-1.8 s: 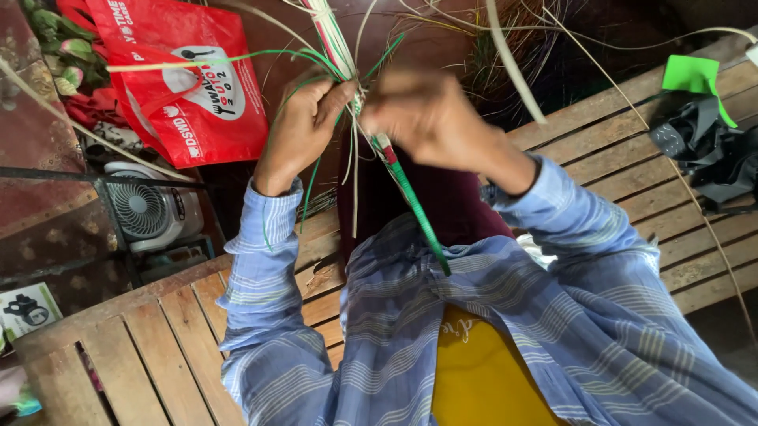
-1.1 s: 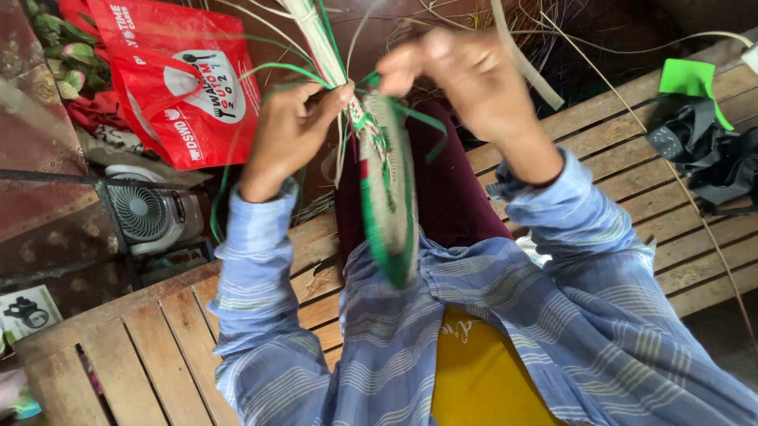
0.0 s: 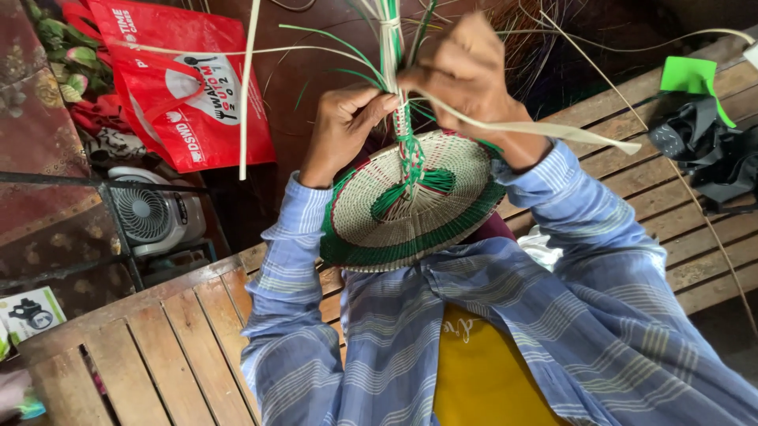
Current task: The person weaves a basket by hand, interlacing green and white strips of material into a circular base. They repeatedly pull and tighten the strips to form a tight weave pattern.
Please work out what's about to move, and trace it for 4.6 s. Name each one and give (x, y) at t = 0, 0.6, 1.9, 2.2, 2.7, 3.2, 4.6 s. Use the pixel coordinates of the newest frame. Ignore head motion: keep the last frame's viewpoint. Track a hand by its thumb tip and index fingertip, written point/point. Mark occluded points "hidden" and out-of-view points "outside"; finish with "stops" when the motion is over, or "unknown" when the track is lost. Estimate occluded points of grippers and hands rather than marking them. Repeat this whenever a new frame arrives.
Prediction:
green and white woven basket piece with strip bundle: (410, 183) (406, 178) (407, 173) (409, 160) (388, 140) (405, 149) (393, 194)
left hand: (396, 98)/(369, 124) (386, 107)/(377, 111) (409, 92)/(396, 78) (401, 68)/(364, 95) (402, 65)/(384, 83) (391, 78)/(369, 97) (363, 130)/(356, 124)
right hand: (420, 69)/(401, 79) (409, 74)/(407, 80) (427, 48)/(414, 64) (412, 55)/(422, 46) (394, 162)/(374, 156) (429, 49)/(404, 76) (353, 148)/(368, 145)

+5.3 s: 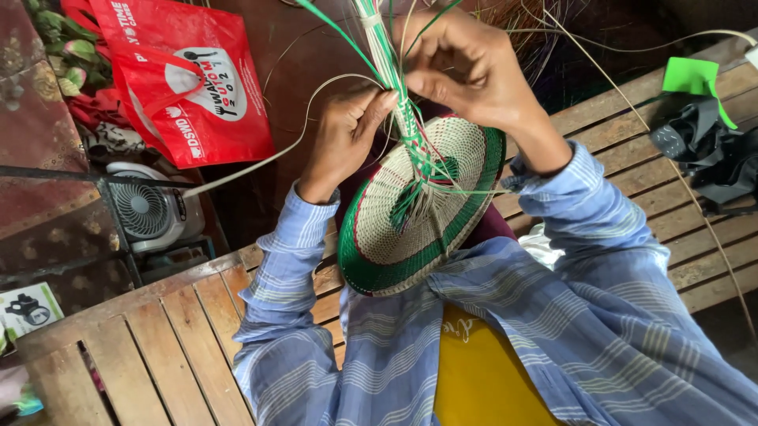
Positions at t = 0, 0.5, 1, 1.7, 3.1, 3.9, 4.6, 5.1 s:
green and white woven basket piece with strip bundle: (420, 183) (418, 180) (417, 178) (416, 177) (405, 140) (389, 147) (392, 162) (410, 187)
left hand: (390, 98)/(384, 120) (385, 100)/(385, 116) (397, 111)/(386, 118) (393, 87)/(347, 111) (401, 67)/(386, 70) (372, 67)/(346, 92) (360, 73)/(369, 62) (381, 112)/(381, 100)
right hand: (404, 82)/(402, 39) (398, 110)/(396, 107) (392, 93)/(393, 91) (399, 104)/(390, 89) (402, 100)/(421, 97) (393, 146)/(386, 137) (412, 69)/(405, 64) (390, 118)/(426, 139)

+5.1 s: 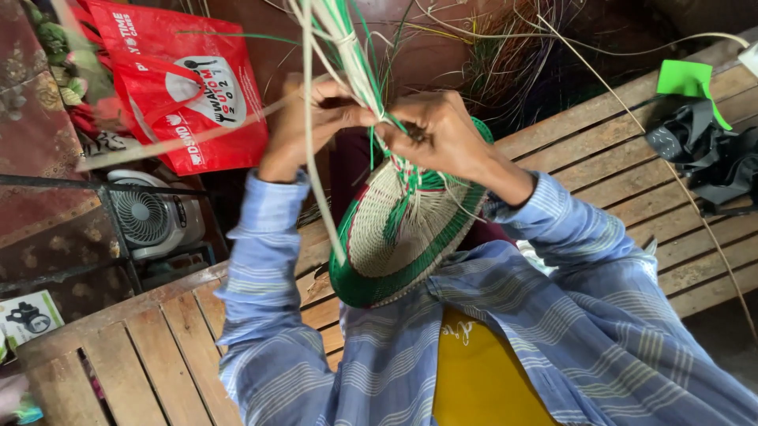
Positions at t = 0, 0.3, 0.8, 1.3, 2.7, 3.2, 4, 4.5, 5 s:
green and white woven basket piece with strip bundle: (406, 192) (412, 181) (405, 185) (406, 181) (403, 174) (409, 176) (410, 164) (401, 159) (393, 170)
left hand: (377, 118)/(376, 107) (382, 100)/(379, 103) (374, 97)/(365, 106) (379, 98)/(379, 84) (374, 75)/(351, 109) (388, 88)/(353, 112) (396, 85)/(384, 93) (383, 85)/(375, 90) (361, 96)/(360, 104)
right hand: (385, 124)/(421, 144) (389, 82)/(386, 64) (383, 129)/(390, 119) (387, 77)/(377, 61) (386, 129)/(391, 140) (411, 77)/(403, 92) (424, 68)/(418, 73) (392, 109)/(408, 102) (379, 118)/(408, 137)

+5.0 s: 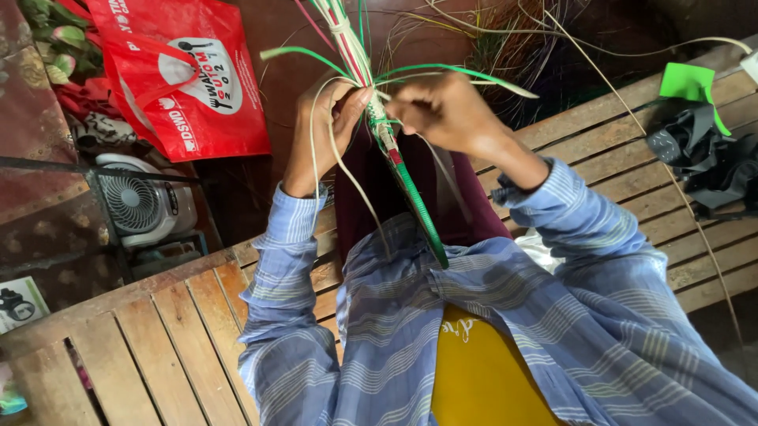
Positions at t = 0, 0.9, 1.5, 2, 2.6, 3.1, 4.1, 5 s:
green and white woven basket piece with strip bundle: (397, 166) (386, 169) (396, 173) (413, 175) (407, 197) (415, 185) (411, 177) (427, 171)
left hand: (367, 89)/(366, 96) (356, 87)/(325, 118) (370, 98)/(374, 95) (390, 96)/(400, 79) (384, 114)/(383, 106) (390, 99)/(371, 124) (383, 88)/(359, 122) (421, 76)/(384, 101)
right hand: (384, 112)/(413, 133) (375, 108)/(381, 85) (376, 78)/(364, 58) (347, 2)/(357, 28) (373, 137)/(395, 138) (377, 51)/(405, 64) (411, 27)/(407, 39) (480, 20)/(456, 21)

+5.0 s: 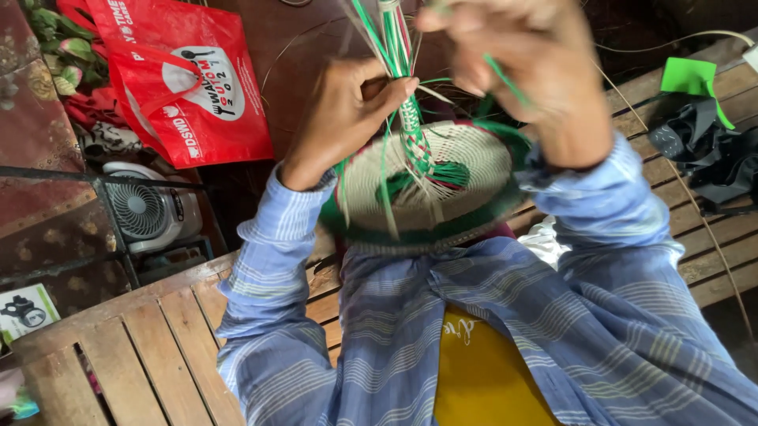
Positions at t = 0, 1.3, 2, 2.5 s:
green and white woven basket piece with strip bundle: (422, 175) (418, 171) (392, 168) (390, 169)
left hand: (413, 82)/(377, 107) (391, 92)/(387, 85) (341, 101)/(345, 93) (342, 101)/(338, 95)
right hand: (468, 26)/(445, 28) (398, 76)/(377, 66) (360, 60)/(354, 52) (350, 145)/(353, 137)

